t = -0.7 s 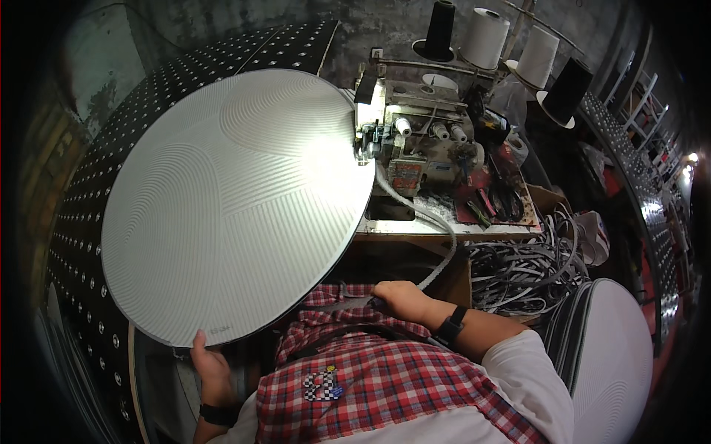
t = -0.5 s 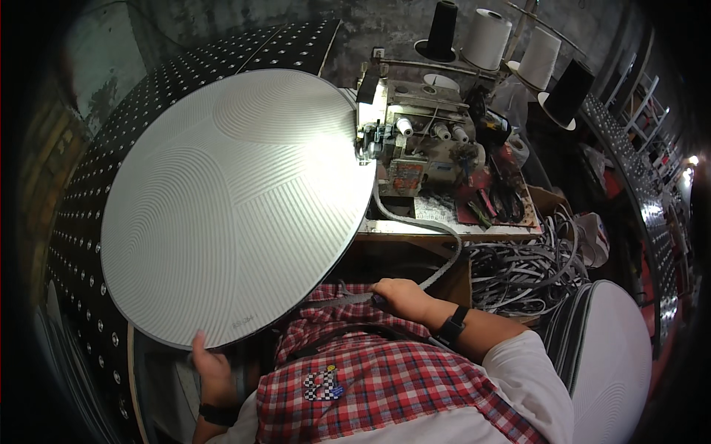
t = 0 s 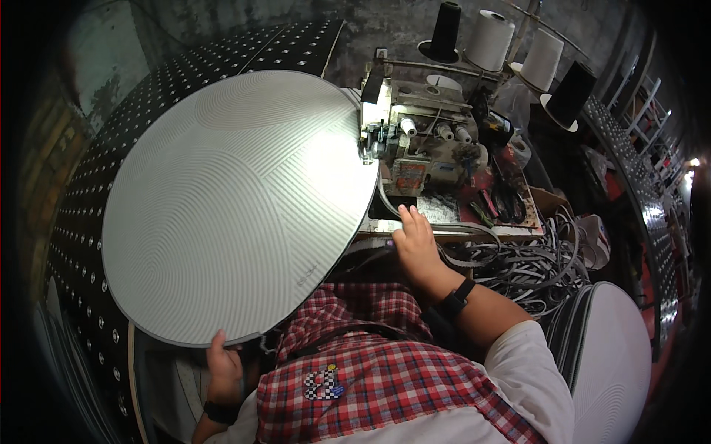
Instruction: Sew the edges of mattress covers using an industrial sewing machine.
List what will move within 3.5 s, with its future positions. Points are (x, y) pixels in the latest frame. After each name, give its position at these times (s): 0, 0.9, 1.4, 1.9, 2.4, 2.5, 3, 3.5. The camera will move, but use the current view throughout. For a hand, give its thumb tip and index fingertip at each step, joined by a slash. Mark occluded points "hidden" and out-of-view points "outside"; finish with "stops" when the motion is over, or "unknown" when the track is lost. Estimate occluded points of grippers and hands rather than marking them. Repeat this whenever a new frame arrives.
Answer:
round gray patterned mattress cover: (238, 205) (237, 203) (239, 198) (238, 187) (233, 160) (233, 155) (229, 146) (231, 146)
long gray fabric trim strip: (472, 230) (490, 211) (532, 216) (580, 216) hidden hidden hidden hidden
small dark lighter: hidden hidden hidden hidden (529, 203) (511, 211) (410, 210) (345, 155)
left hand: (216, 333)/(221, 322) (258, 316)/(262, 307) (298, 273)/(308, 279) (318, 232)/(320, 230) (293, 187)/(287, 176) (295, 182)/(289, 168) (324, 187)/(324, 179) (331, 140)/(335, 135)
right hand: (401, 236)/(401, 232) (523, 214)/(525, 204) (586, 218)/(590, 208) (623, 220)/(625, 222) (521, 209)/(522, 201) (503, 218)/(505, 210) (407, 220)/(408, 212) (355, 134)/(337, 156)

